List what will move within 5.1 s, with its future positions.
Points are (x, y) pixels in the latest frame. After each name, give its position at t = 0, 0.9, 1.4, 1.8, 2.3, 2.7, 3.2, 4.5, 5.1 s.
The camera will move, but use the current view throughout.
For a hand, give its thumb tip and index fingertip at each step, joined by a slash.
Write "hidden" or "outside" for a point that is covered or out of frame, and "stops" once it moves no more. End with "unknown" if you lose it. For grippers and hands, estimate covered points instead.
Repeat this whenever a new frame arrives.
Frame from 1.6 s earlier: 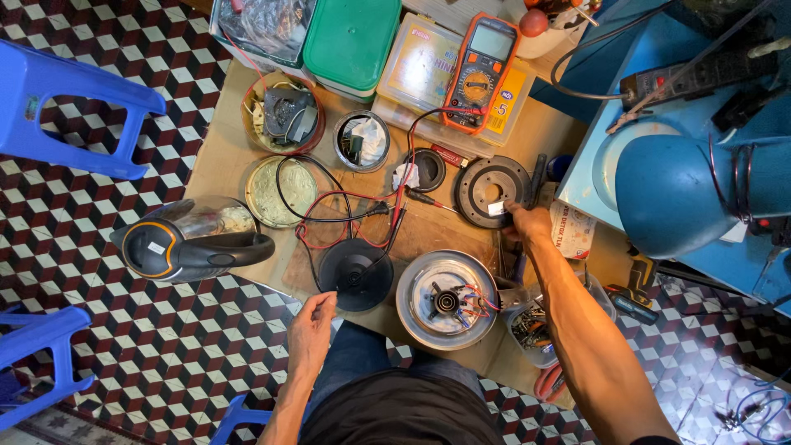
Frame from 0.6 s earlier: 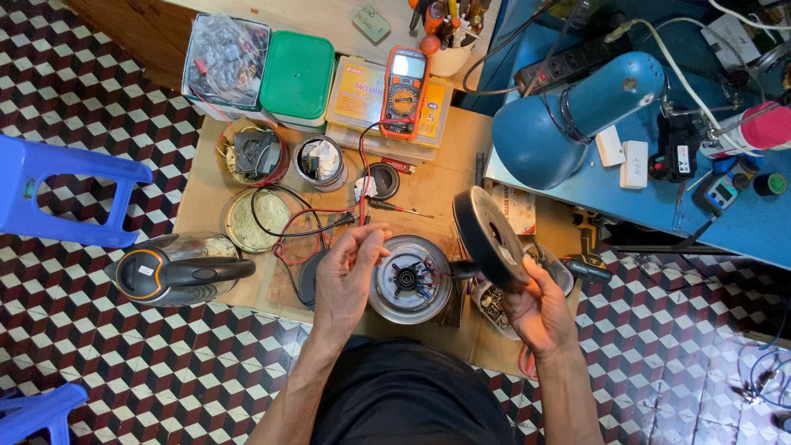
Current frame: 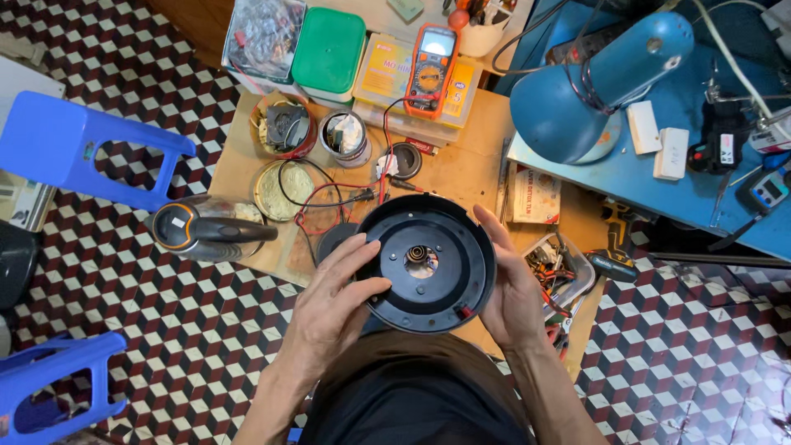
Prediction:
black round kettle bottom cover: (421, 262) (444, 247) (449, 278) (474, 284) (474, 272) (471, 280) (454, 279) (436, 273) (428, 265)
left hand: (363, 301)/(381, 278) (397, 279)/(407, 252) (455, 306)/(443, 296) (405, 225)/(427, 230) (426, 236)/(435, 233) (441, 246)/(449, 242) (458, 254)/(457, 252) (457, 255)/(458, 256) (441, 236)/(460, 238)
right hand: (494, 249)/(477, 212) (502, 318)/(511, 269) (389, 348)/(441, 309) (434, 326)/(485, 291) (471, 319)/(500, 284) (453, 324)/(489, 292) (426, 314)/(463, 290) (393, 312)/(442, 275) (392, 303)/(428, 259)

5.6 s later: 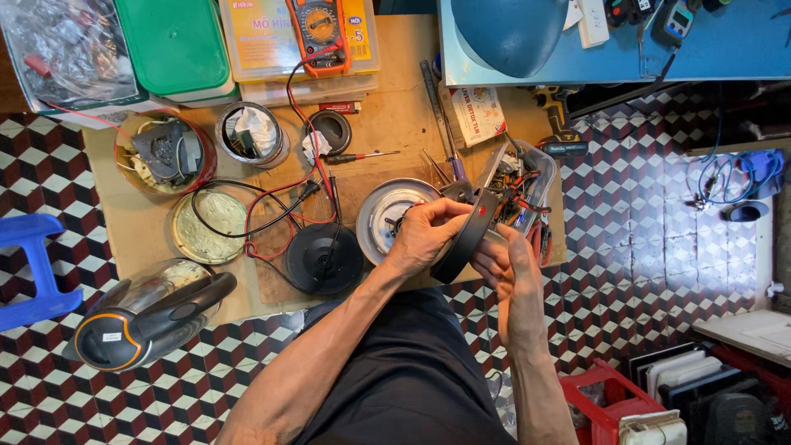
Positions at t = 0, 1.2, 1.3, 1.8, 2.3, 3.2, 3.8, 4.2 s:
black round kettle bottom cover: (467, 236) (486, 249) stops
left hand: (469, 217)/(476, 212) (488, 215)/(480, 206) (488, 214)/(480, 207) (485, 209)/(482, 203) (482, 211)/(486, 199) (483, 211)/(481, 211) stops
right hand: (519, 244)/(495, 228) (515, 204)/(491, 218) (513, 203)/(491, 216) (514, 193)/(496, 202) stops

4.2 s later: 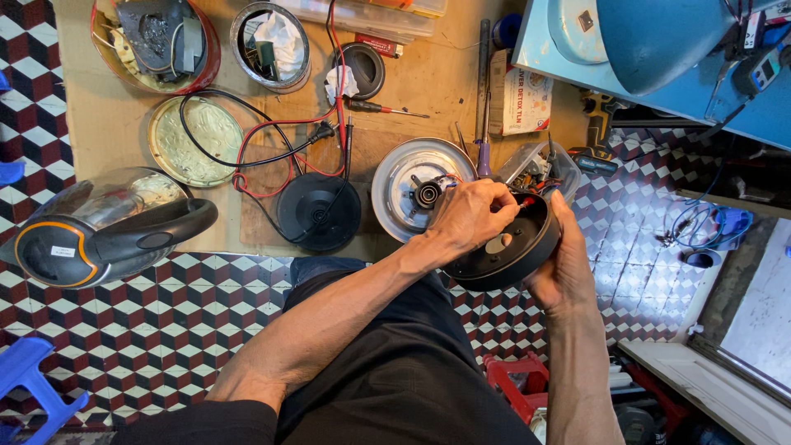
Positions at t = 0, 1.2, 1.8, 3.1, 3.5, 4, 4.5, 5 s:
left hand: (514, 210)/(511, 206) (523, 210)/(512, 207) (512, 217)/(511, 209) (511, 214)/(509, 204) (505, 217)/(505, 205) (506, 215)/(503, 207) (506, 215)/(503, 209) (501, 221)/(502, 216)
right hand: (558, 196)/(532, 195) (561, 206)/(533, 201) (537, 225)/(538, 197) (534, 202)/(515, 219) (541, 206)/(522, 206) (543, 209)/(524, 214) (537, 208)/(518, 212) (531, 206)/(515, 213)

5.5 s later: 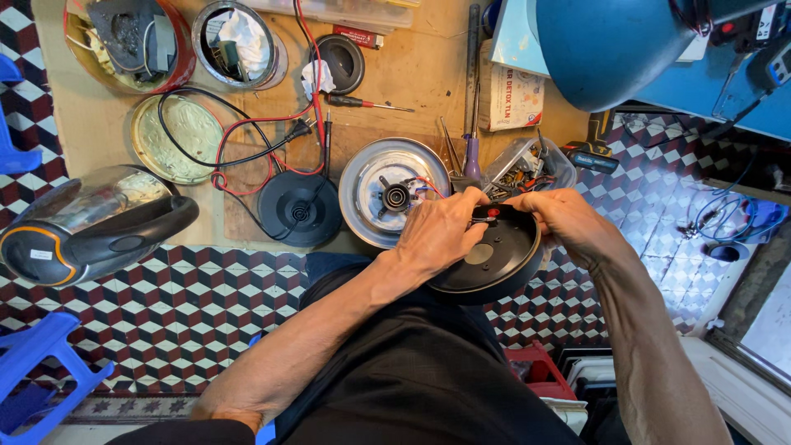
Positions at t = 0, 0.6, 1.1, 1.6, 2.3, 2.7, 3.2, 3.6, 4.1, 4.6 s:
black round kettle bottom cover: (483, 252) (479, 266) (482, 268) (481, 263) (480, 268) (480, 269) (479, 268) (477, 267) (476, 255) (476, 257)
left hand: (482, 224)/(481, 201) (481, 222)/(489, 211) (477, 218)/(480, 215) (472, 215)/(471, 216) (480, 222)/(481, 218) (476, 224)/(474, 218) (476, 225)/(481, 211) (477, 226)/(483, 211) (475, 225)/(483, 191) (473, 230)/(467, 225)

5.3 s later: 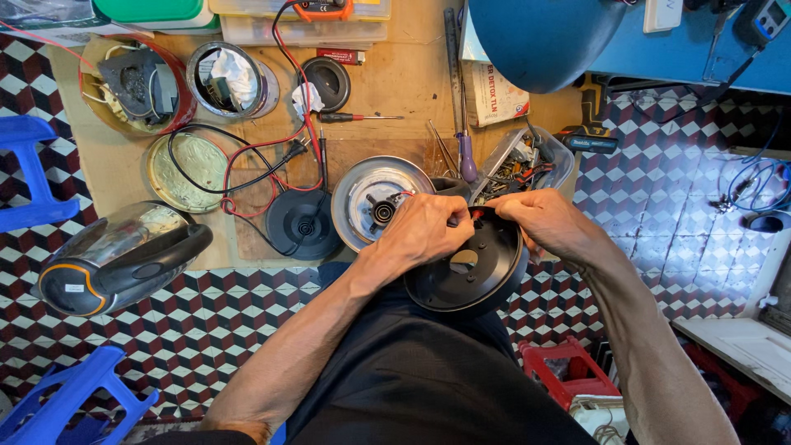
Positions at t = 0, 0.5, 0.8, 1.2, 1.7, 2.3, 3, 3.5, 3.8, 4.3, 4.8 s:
left hand: (466, 221)/(460, 222) (470, 220)/(462, 218) (468, 223)/(461, 222) (468, 220)/(463, 218) (474, 220)/(463, 220) (469, 217)/(466, 215) (466, 216)/(463, 209) (464, 222)/(460, 217) (464, 222)/(460, 219) (465, 222)/(471, 207) (466, 227)/(473, 212)
right hand: (503, 205)/(490, 206) (500, 203)/(492, 206) (500, 205)/(486, 213) (503, 205)/(488, 211) (502, 203)/(488, 211) (501, 201)/(495, 224) (496, 199)/(497, 235) (494, 202)/(491, 235) (493, 202)/(492, 237) (495, 200)/(492, 231) (496, 199)/(501, 238)

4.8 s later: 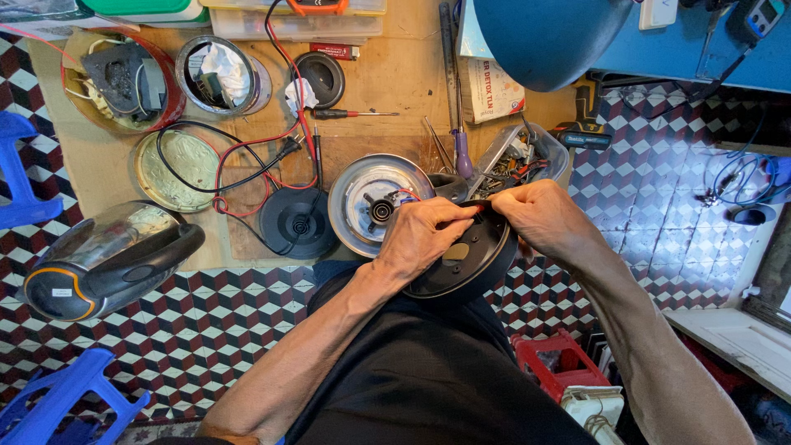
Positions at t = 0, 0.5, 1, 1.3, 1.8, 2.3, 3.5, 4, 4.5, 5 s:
black round kettle bottom cover: (457, 252) (454, 252) (457, 252) (458, 249) (404, 204) (413, 194) (405, 214) (393, 209) stops
steel kettle body with exposed wiring: (382, 206) (382, 206) (382, 206) (382, 206) (382, 206) (382, 206) (408, 216) (409, 190) (399, 188) (397, 188)
left hand: (468, 224)/(475, 209) (466, 220)/(474, 205) (466, 225)/(469, 201) (461, 328)/(453, 264) (350, 204)/(358, 172) (361, 214)/(364, 193) (407, 190)/(383, 138) (366, 194)/(353, 164) (370, 200)/(345, 158) (360, 197)/(340, 176)
right hand: (497, 196)/(502, 235) (498, 195)/(487, 213) (497, 195)/(496, 223) (496, 192)/(496, 221) (483, 178)/(469, 179) (462, 196)/(466, 170) (488, 204)/(486, 181) (431, 227)/(445, 186) (421, 211)/(432, 172) (423, 202)/(432, 162)

